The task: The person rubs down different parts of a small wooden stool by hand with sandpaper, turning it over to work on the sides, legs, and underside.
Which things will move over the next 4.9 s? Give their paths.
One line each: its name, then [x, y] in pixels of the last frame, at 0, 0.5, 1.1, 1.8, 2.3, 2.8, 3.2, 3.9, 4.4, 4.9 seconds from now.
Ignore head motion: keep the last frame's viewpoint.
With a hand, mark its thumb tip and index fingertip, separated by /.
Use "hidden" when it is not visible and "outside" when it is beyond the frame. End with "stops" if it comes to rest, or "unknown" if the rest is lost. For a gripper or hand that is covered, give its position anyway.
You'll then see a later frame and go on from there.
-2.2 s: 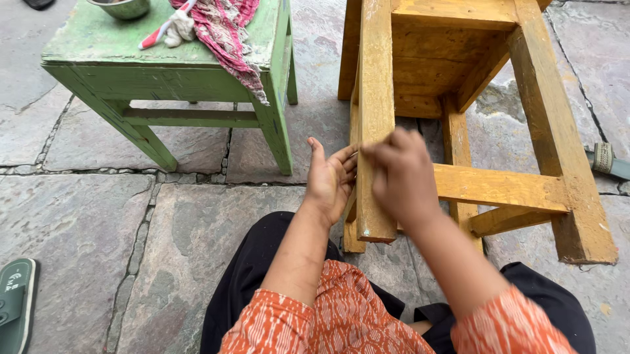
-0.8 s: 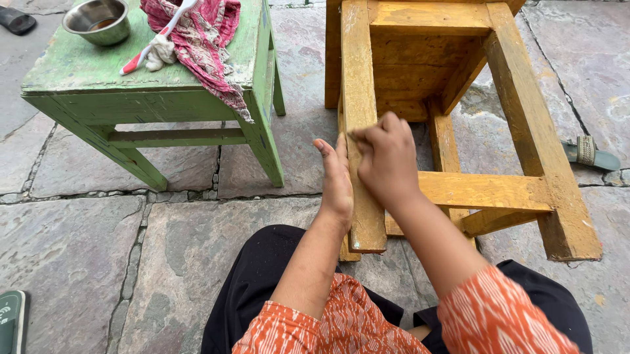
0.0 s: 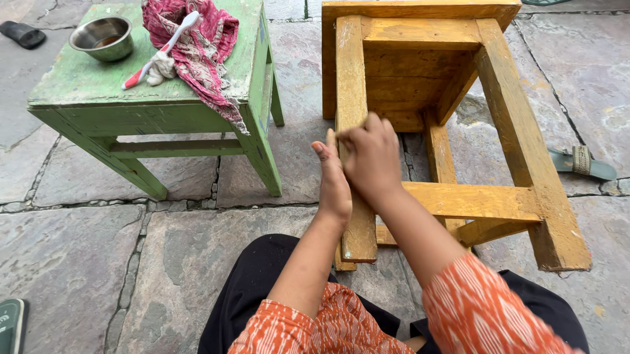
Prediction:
folded brown sandpaper: [342, 140] [353, 202] [344, 179] [342, 125] [353, 164] [376, 195] [371, 168] [369, 171] [358, 170] [351, 109]
left hand: [313, 146]/[328, 129] [290, 153]/[328, 133] [291, 153]/[322, 134] [295, 150]/[327, 129] [301, 149]/[333, 131] [322, 141]/[336, 132] [331, 139]/[353, 129] [341, 132]/[332, 124] [306, 127]/[344, 122] [320, 99]/[328, 103]
right hand: [348, 142]/[342, 136] [369, 218]/[355, 202] [354, 187]/[345, 175] [347, 132]/[338, 124] [364, 169]/[353, 160] [388, 206]/[374, 193] [383, 175]/[373, 166] [378, 183]/[368, 171] [369, 179]/[356, 169] [356, 112]/[349, 107]

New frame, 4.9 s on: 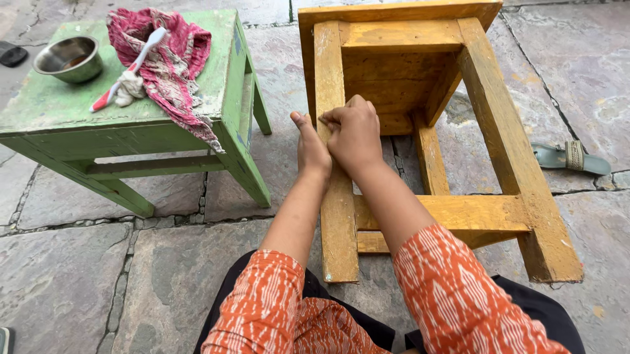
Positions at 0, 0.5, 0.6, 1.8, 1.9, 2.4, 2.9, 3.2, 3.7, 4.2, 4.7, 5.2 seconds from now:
folded brown sandpaper: [326, 121] [332, 181] [330, 166] [313, 116] [323, 141] [324, 125] [334, 181] [326, 135] [335, 169] [319, 97] [341, 171] [321, 110]
left hand: [293, 111]/[305, 113] [263, 124]/[318, 113] [264, 124]/[315, 116] [282, 112]/[323, 107] [278, 113]/[310, 108] [284, 108]/[310, 107] [295, 110]/[317, 111] [292, 107]/[312, 109] [290, 109]/[327, 115] [287, 110]/[312, 103] [286, 108]/[315, 104] [289, 110]/[321, 103]
right hand: [331, 124]/[324, 118] [349, 195]/[330, 181] [342, 174]/[328, 165] [320, 120]/[315, 114] [329, 147]/[323, 141] [330, 131]/[320, 124] [348, 193]/[336, 181] [336, 142]/[324, 134] [346, 178]/[331, 167] [326, 101]/[316, 96] [340, 177]/[334, 165] [328, 115]/[322, 108]

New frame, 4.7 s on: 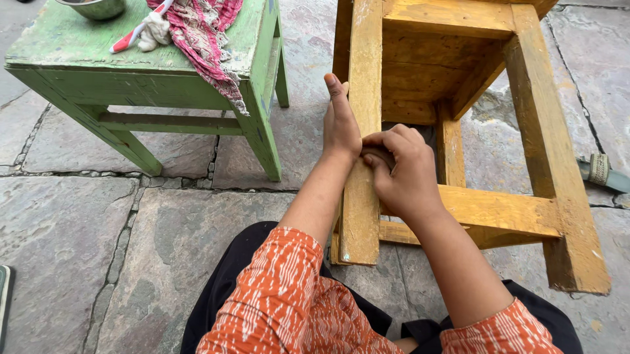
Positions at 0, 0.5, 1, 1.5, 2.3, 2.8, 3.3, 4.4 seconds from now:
folded brown sandpaper: [375, 153] [358, 86] [354, 113] [359, 116] [361, 66] [353, 60] [367, 102] [364, 87]
left hand: [325, 78]/[350, 80] [328, 81]/[356, 80] [309, 71]/[348, 70] [301, 60]/[345, 64] [319, 48]/[335, 52] [316, 49]/[334, 51] [315, 49]/[331, 53] [318, 46]/[335, 47]
right hand: [372, 160]/[368, 146] [364, 93]/[360, 84] [363, 120]/[355, 114] [368, 128]/[360, 121] [368, 74]/[361, 69] [360, 65]/[356, 59] [370, 109]/[359, 100] [371, 94]/[362, 88]

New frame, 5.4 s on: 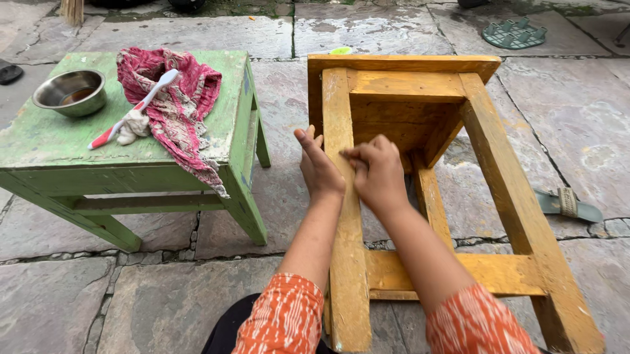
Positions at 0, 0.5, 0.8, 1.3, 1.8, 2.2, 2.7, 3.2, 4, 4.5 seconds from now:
yellow wooden stool: [420, 167] [420, 167] [420, 167] [420, 167] [420, 167] [420, 167] [418, 167] [427, 177] [409, 187] [405, 185]
folded brown sandpaper: [348, 156] [345, 168] [336, 140] [331, 115] [337, 110] [331, 122] [412, 200] [473, 222] [490, 245] [496, 246]
left hand: [296, 131]/[310, 125] [291, 101]/[315, 112] [286, 110]/[325, 108] [303, 98]/[334, 105] [297, 101]/[309, 102] [300, 101]/[310, 103] [346, 141]/[329, 145] [351, 165]/[353, 174] [342, 204]/[306, 196] [361, 172]/[312, 132]
right hand: [356, 161]/[347, 155] [355, 173]/[342, 166] [344, 145]/[334, 141] [343, 119]/[332, 115] [346, 111]/[335, 108] [340, 124]/[334, 121] [422, 212]/[412, 200] [479, 234]/[474, 222] [488, 251]/[485, 236] [493, 249]/[491, 236]

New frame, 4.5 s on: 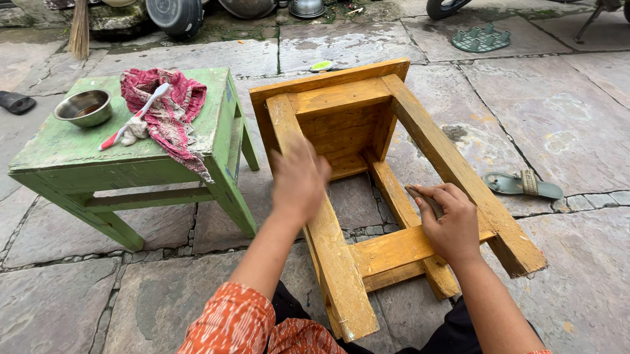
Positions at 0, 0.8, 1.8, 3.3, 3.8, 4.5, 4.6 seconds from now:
left hand: [307, 144]/[268, 117] [332, 157]/[297, 129] [325, 176]/[305, 146] stops
right hand: [419, 199]/[418, 190] [421, 197]/[422, 188] [420, 194]/[424, 187] [414, 202]/[423, 192] [423, 201]/[430, 190] stops

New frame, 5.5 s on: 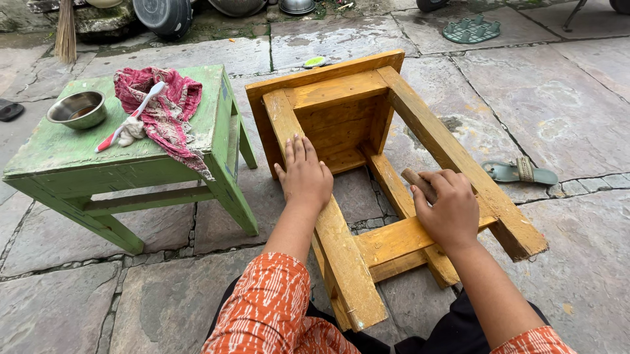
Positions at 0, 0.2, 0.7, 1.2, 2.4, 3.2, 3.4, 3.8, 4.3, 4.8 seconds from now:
folded brown sandpaper: [417, 182] [411, 177] [330, 151] [349, 157] [338, 170] [334, 173] [342, 165] [315, 145] [300, 126] [283, 97]
left hand: [320, 164]/[302, 136] [321, 162]/[303, 136] [321, 164]/[301, 137] [330, 162]/[330, 116] [323, 165]/[322, 161] [327, 166]/[329, 164] [315, 168]/[287, 136] [302, 156]/[275, 148] [309, 148]/[275, 134] [320, 135]/[272, 113]
right hand: [415, 189]/[422, 179] [407, 182]/[413, 171] [339, 158]/[341, 150] [350, 165]/[351, 149] [346, 178]/[337, 165] [347, 185]/[337, 160] [349, 177]/[340, 152] [336, 160]/[309, 135] [299, 142]/[300, 121] [284, 111]/[275, 97]

